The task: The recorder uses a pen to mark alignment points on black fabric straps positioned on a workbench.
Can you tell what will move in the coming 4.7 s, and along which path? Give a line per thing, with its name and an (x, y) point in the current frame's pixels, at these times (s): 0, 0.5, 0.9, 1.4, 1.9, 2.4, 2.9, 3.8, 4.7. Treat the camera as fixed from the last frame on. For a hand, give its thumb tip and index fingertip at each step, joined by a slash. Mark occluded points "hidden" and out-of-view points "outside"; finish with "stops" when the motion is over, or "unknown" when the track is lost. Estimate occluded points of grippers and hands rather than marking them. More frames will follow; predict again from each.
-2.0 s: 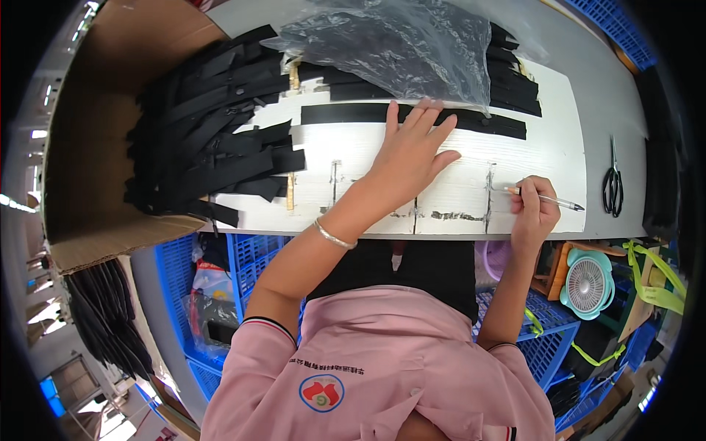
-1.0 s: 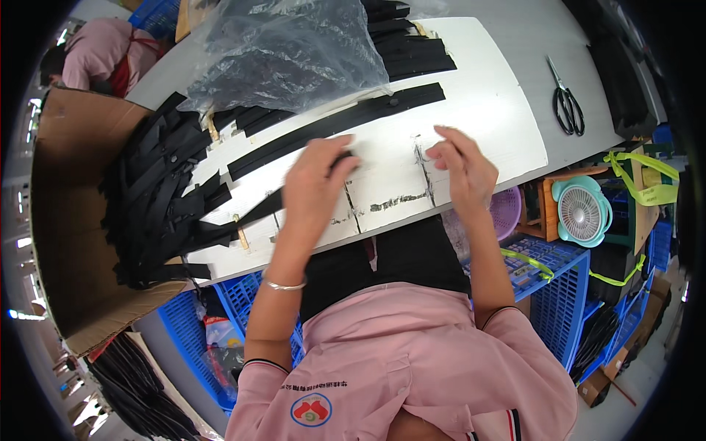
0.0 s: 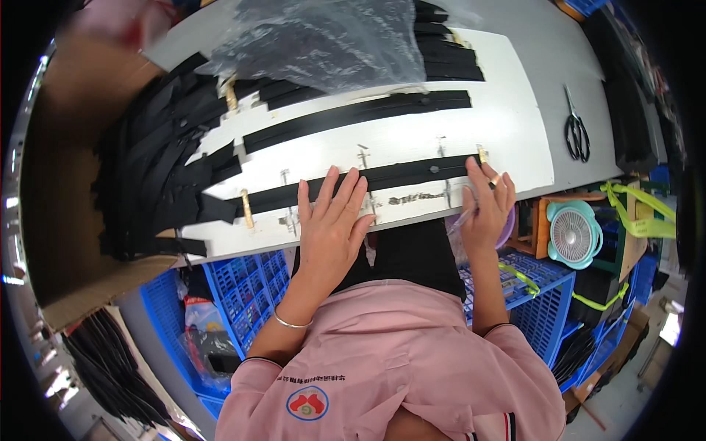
clear marking pen: (472, 205) (486, 203) (364, 177) (340, 174) (341, 180) (346, 187) (426, 163) (411, 173) (478, 153)
left hand: (366, 217)/(364, 181) (314, 230)/(293, 196) (323, 228)/(294, 196) (323, 226)/(286, 194) (324, 225)/(287, 194) (324, 228)/(289, 195) (329, 223)/(307, 189) (361, 193)/(361, 180) (432, 179)/(431, 166)
right hand: (462, 187)/(470, 169) (483, 179)/(480, 158) (326, 181)/(318, 172) (309, 183)/(311, 174) (309, 192)/(312, 187) (312, 200)/(315, 198) (388, 161)/(389, 163) (379, 175)/(381, 176) (448, 148)/(446, 154)

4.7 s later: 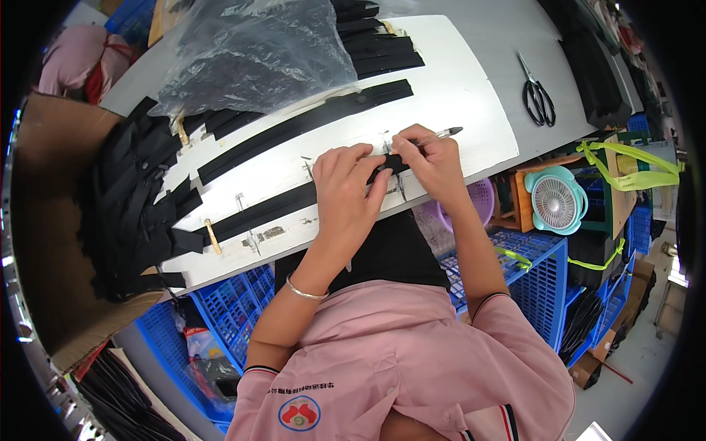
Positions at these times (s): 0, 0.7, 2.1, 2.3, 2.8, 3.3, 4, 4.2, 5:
clear marking pen: (428, 139) (419, 139) (442, 133) (392, 197) (440, 180) (446, 183) (285, 181) (282, 184) (354, 150)
black fabric zipper strap: (322, 191) (325, 184) (296, 144) stops
black fabric zipper strap: hidden hidden (219, 215) (268, 210) (312, 181) (313, 189) (311, 190) (312, 190) (318, 185)
left hand: (383, 175)/(380, 163) (382, 169)/(378, 159) (292, 166)/(290, 149) (364, 174)/(357, 129) (309, 226)/(286, 198) (287, 245)/(249, 216) (286, 244)/(248, 216) (286, 242)/(248, 215) (279, 244)/(243, 216)
right hand: (395, 141)/(396, 147) (394, 151)/(395, 153) (417, 125)/(408, 109) (373, 183)/(366, 165) (423, 173)/(423, 149) (429, 165)/(425, 144) (262, 196)/(265, 190) (258, 194)/(261, 188) (319, 164)/(315, 168)

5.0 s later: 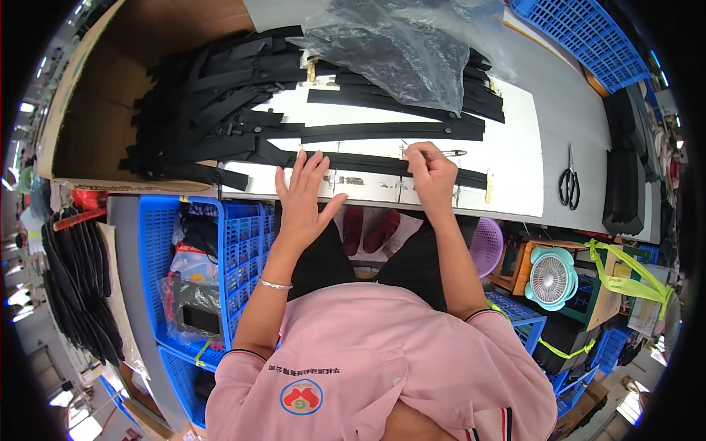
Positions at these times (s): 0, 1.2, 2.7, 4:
clear marking pen: (437, 154) (428, 161) (480, 175) (495, 177)
black fabric zipper strap: (397, 166) (394, 166) (399, 169) (398, 122)
left hand: (341, 197)/(326, 160) (393, 172)/(393, 165) (447, 181)/(448, 174) (274, 144)/(277, 130)
right hand: (408, 151)/(402, 153) (408, 162)/(409, 166) (463, 171)/(459, 175) (477, 168)/(471, 168)

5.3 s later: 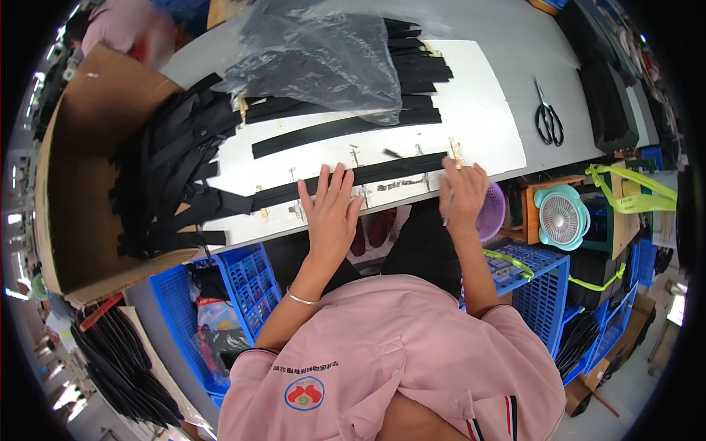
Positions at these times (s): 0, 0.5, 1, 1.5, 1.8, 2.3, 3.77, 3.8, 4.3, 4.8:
clear marking pen: (451, 198) (462, 192) (344, 171) (329, 172) (328, 176) (371, 169) (401, 169) (414, 168) (456, 150) (444, 154)
left hand: (359, 200)/(351, 173) (321, 217)/(299, 189) (328, 215)/(302, 187) (330, 215)/(297, 187) (329, 214)/(296, 186) (327, 215)/(295, 188) (354, 187)/(351, 180) (352, 188)/(350, 180) (399, 177)/(400, 167) (414, 172)/(414, 165)
right hand: (442, 176)/(447, 160) (458, 170)/(455, 157) (313, 175)/(311, 173) (306, 178)/(311, 175) (308, 184)/(311, 185) (338, 176)/(339, 179) (376, 171)/(379, 177) (382, 171)/(383, 178) (432, 145)/(428, 149) (424, 149)/(424, 153)

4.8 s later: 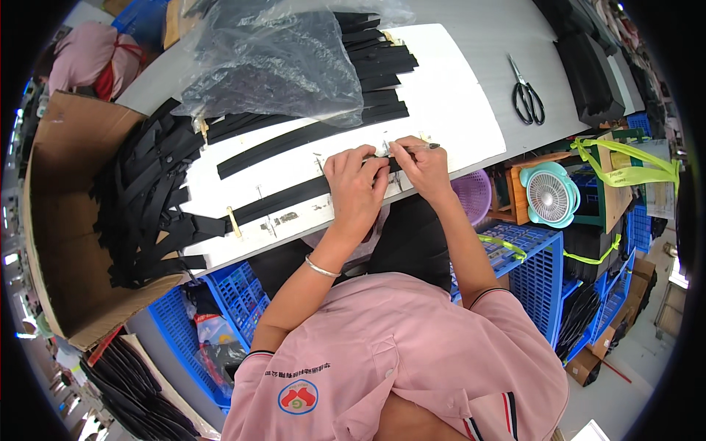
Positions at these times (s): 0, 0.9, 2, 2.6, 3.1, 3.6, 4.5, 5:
clear marking pen: (415, 148) (445, 149) (435, 162) (436, 186) (442, 184) (325, 181) (300, 184) (358, 161)
black fabric zipper strap: (328, 184) (327, 172) (311, 144) stops
black fabric zipper strap: hidden hidden (234, 213) (324, 179) (327, 182) stops
left hand: (385, 171)/(383, 164) (370, 189)/(362, 160) (308, 173)/(306, 170) (322, 198)/(320, 179) (291, 229)/(266, 207) stops
right hand: (392, 145)/(393, 149) (421, 143)/(414, 151) (406, 139)/(404, 127) (423, 172)/(425, 154) (431, 167)/(427, 152) (296, 187)/(293, 182) (281, 198)/(285, 198) (330, 164)/(331, 167)

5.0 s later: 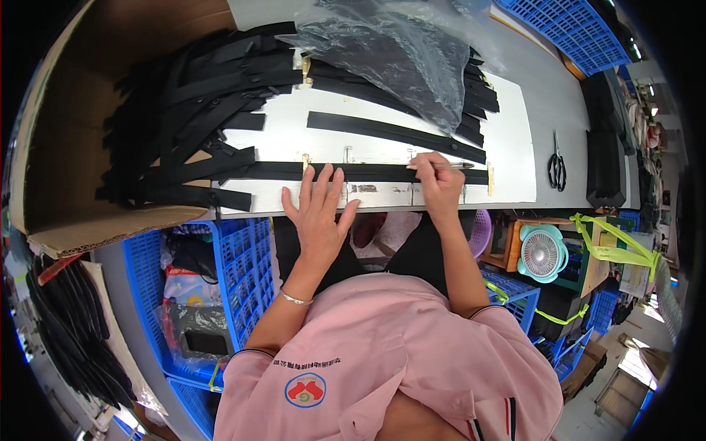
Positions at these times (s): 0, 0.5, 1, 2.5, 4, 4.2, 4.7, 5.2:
clear marking pen: (441, 165) (438, 164) (435, 167) (477, 173) (457, 146) (461, 167) (403, 201) (472, 202)
black fabric zipper strap: (400, 173) (402, 174) (400, 172) (402, 177) (396, 107) stops
black fabric zipper strap: hidden hidden hidden hidden (211, 159) (206, 164) (289, 170) (395, 162)
left hand: (353, 203)/(340, 173) (398, 196)/(394, 175) (398, 183)/(399, 173) (450, 183)/(452, 174) (260, 168)/(258, 159) (261, 172)/(255, 159) (371, 175)/(368, 165) (377, 192)/(376, 160)
right hand: (417, 158)/(413, 161) (417, 159)/(413, 162) (413, 165)/(410, 170) (462, 171)/(459, 176) (424, 147)/(445, 122) (443, 163)/(463, 145) (388, 198)/(402, 174) (456, 195)/(470, 173)

